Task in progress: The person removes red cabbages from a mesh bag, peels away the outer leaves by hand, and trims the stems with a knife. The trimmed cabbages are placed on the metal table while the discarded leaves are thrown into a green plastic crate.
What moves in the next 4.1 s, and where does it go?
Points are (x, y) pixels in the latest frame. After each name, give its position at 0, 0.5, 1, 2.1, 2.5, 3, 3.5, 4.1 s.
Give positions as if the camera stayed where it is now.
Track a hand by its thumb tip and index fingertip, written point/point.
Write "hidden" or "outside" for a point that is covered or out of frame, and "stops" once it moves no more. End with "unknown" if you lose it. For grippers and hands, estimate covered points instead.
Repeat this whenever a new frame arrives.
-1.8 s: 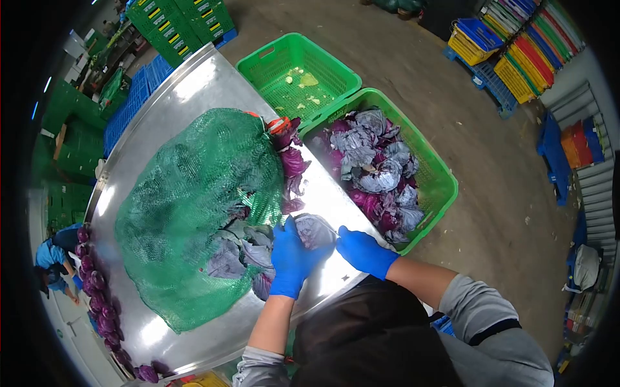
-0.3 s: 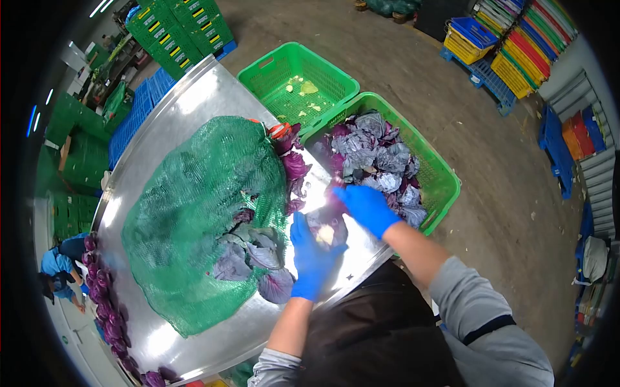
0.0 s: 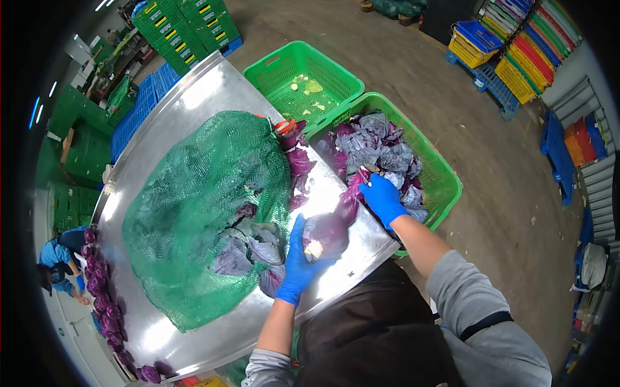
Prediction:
knife with wooden handle: (362, 176) (337, 193) hidden (360, 183) (339, 212) (382, 190) (350, 202) hidden
red cabbage: (325, 236) (335, 224) (341, 225) (346, 229) (351, 235) (322, 231) (340, 217) (340, 236)
left hand: (338, 260)/(301, 217) (357, 239)/(313, 212) (340, 217)/(336, 208) (358, 252)/(323, 214) (363, 263)/(325, 209) (343, 250)/(303, 231) (360, 227)/(315, 197) (357, 253)/(314, 219)
right hand: (350, 191)/(359, 185) (350, 216)/(360, 211) (337, 199)/(343, 197) (362, 187)/(365, 188) (347, 226)/(346, 214) (377, 207)/(382, 193) (354, 223)/(361, 189) (355, 192)/(358, 186)

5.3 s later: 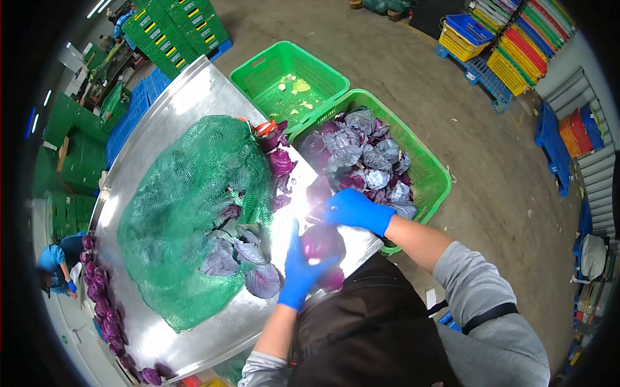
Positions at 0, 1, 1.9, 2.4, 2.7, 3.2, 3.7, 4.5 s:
knife with wooden handle: hidden (359, 211) (337, 230) (364, 172) (350, 185) (331, 201) (326, 201) (325, 197)
red cabbage: (321, 246) (294, 254) (298, 259) (247, 259) (240, 272) (173, 342) (108, 339) (108, 339)
green mesh bag: (194, 218) (194, 218) (194, 218) (194, 218) (194, 218) (194, 218) (191, 212) (184, 203)
left hand: (335, 256)/(292, 223) (313, 266)/(285, 237) (323, 269)/(281, 238) (238, 263)/(245, 245) (237, 273)/(250, 253) (178, 349)/(177, 334) (199, 205)/(197, 199) (191, 184)/(185, 170)
right hand: (324, 221)/(328, 216) (344, 203)/(350, 210) (316, 236)/(318, 235) (357, 184)/(359, 189) (313, 232)/(314, 229) (324, 200)/(323, 204) (322, 205)/(321, 213) (321, 206)/(319, 214)

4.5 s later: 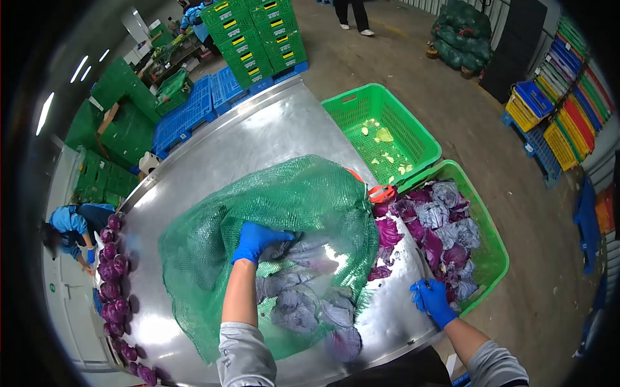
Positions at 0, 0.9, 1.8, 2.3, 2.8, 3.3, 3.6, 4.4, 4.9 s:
knife with wooden handle: (423, 276) (417, 323) (420, 308) (410, 312) (398, 316) (436, 281) (421, 314) (402, 303) (419, 296)
red cabbage: (308, 251) (428, 341) (434, 342) (416, 350) (423, 348) (429, 356) (439, 346) (439, 347) (422, 354)
left hand: (289, 234)/(279, 213) (412, 336)/(388, 305) (397, 330)/(379, 309) (404, 332)/(361, 309) (414, 327)/(384, 308) (401, 351)/(389, 323) (422, 329)/(389, 305) (425, 332)/(397, 313) (406, 344)/(376, 324)
right hand: (419, 284)/(414, 290) (423, 327)/(424, 322) (419, 319)/(415, 304) (453, 287)/(454, 283) (407, 326)/(410, 305) (433, 291)/(440, 272) (421, 325)/(417, 310) (411, 313)/(411, 305) (402, 327)/(405, 311)

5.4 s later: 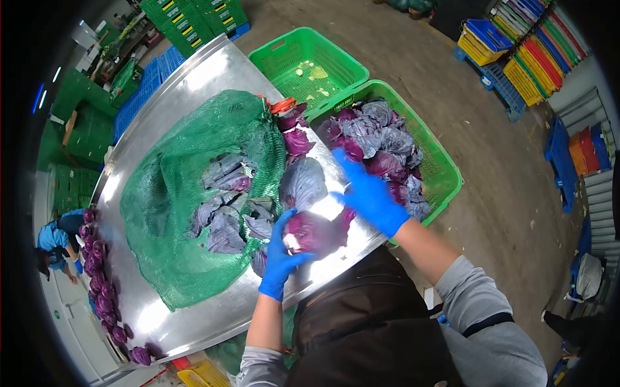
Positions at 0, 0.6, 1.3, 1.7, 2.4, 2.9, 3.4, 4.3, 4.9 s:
knife with wooden handle: (344, 186) (325, 195) (334, 207) (298, 210) (392, 171) (337, 198) (341, 189) (339, 191) (335, 193)
red cabbage: (307, 236) (316, 222) (301, 233) (311, 232) (267, 240) (197, 296) (114, 322) (114, 322) hidden
large red cabbage: (147, 185) (147, 185) (147, 185) (147, 185) (147, 185) (147, 185) (147, 185) (166, 189) (265, 218)
large gray-purple cabbage leaf: (303, 183) (303, 183) (303, 183) (303, 183) (303, 183) (325, 156) (347, 123) stops
left hand: (313, 253)/(290, 214) (333, 242)/(295, 212) (313, 249)/(282, 221) (320, 251)/(286, 217) (240, 249)/(261, 228) (191, 306)/(198, 282) (144, 257)/(149, 243) (135, 175)/(135, 175) (240, 223)/(223, 206)
right hand: (340, 196)/(340, 171) (319, 209)/(321, 198) (332, 215)/(334, 209) (310, 226)/(306, 209) (384, 174)/(386, 176) (336, 201)/(331, 194) (337, 192)/(334, 197) (339, 192)/(334, 199) (330, 194)/(327, 196)

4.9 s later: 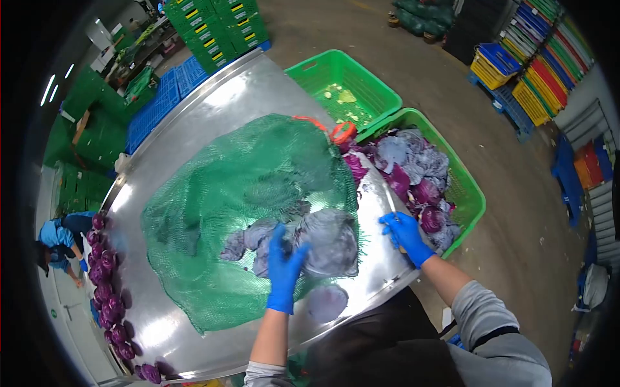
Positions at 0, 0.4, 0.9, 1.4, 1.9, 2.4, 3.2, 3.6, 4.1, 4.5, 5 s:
knife with wooden handle: (391, 218) (395, 215) (414, 217) (413, 242) (397, 239) (408, 209) (413, 196) (415, 190) (407, 211) (413, 206) (395, 196)
large red cabbage: (326, 242) (348, 242) (391, 239) (387, 233) (383, 227) (395, 233) (390, 227) (408, 238) (403, 230) (404, 226) (407, 216)
left hand: (305, 248)/(283, 229) (340, 256)/(310, 240) (401, 259)/(352, 232) (398, 247)/(355, 220) (396, 243)/(351, 215) (402, 248)/(361, 222) (408, 237)/(359, 212) (415, 249)/(383, 218) (413, 248)/(365, 222) (409, 243)/(373, 214) (420, 228)/(372, 197)
right hand: (387, 219)/(383, 221) (389, 242)/(388, 215) (407, 234)/(401, 228) (412, 248)/(413, 241) (397, 244)/(400, 237) (414, 229)/(412, 219) (394, 226)/(387, 208) (414, 200)/(415, 204) (406, 220)/(412, 220) (419, 219)/(429, 189) (404, 203)/(408, 204)

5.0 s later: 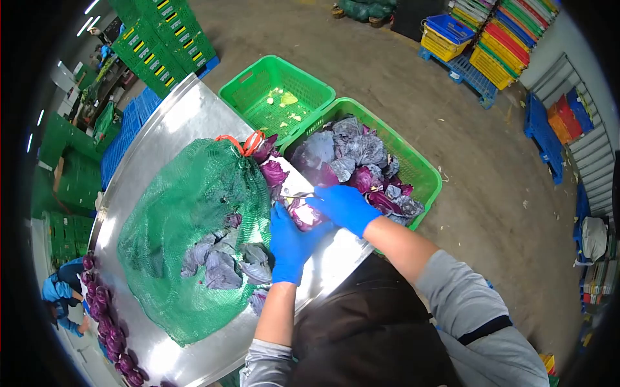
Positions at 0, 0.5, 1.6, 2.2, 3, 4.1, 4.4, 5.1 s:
knife with wooden handle: (304, 196) (351, 183) (309, 209) (323, 188) (342, 202) (355, 188) (329, 208) (316, 182)
large red cabbage: (307, 216) (306, 240) (310, 229) (313, 232) (311, 230) (292, 237) (308, 228) (316, 231)
left hand: (329, 225)/(275, 202) (322, 263)/(277, 225) (333, 241)/(282, 211) (332, 250)/(286, 216) (331, 246)/(285, 214) (292, 250)/(266, 223) (326, 250)/(275, 219) (339, 251)/(287, 223)
right hand: (312, 201)/(323, 200) (344, 186)/(351, 186) (317, 226)/(315, 196) (321, 195)/(322, 190) (343, 219)/(344, 205) (355, 199)/(355, 176) (322, 222)/(320, 198) (319, 192)/(329, 185)

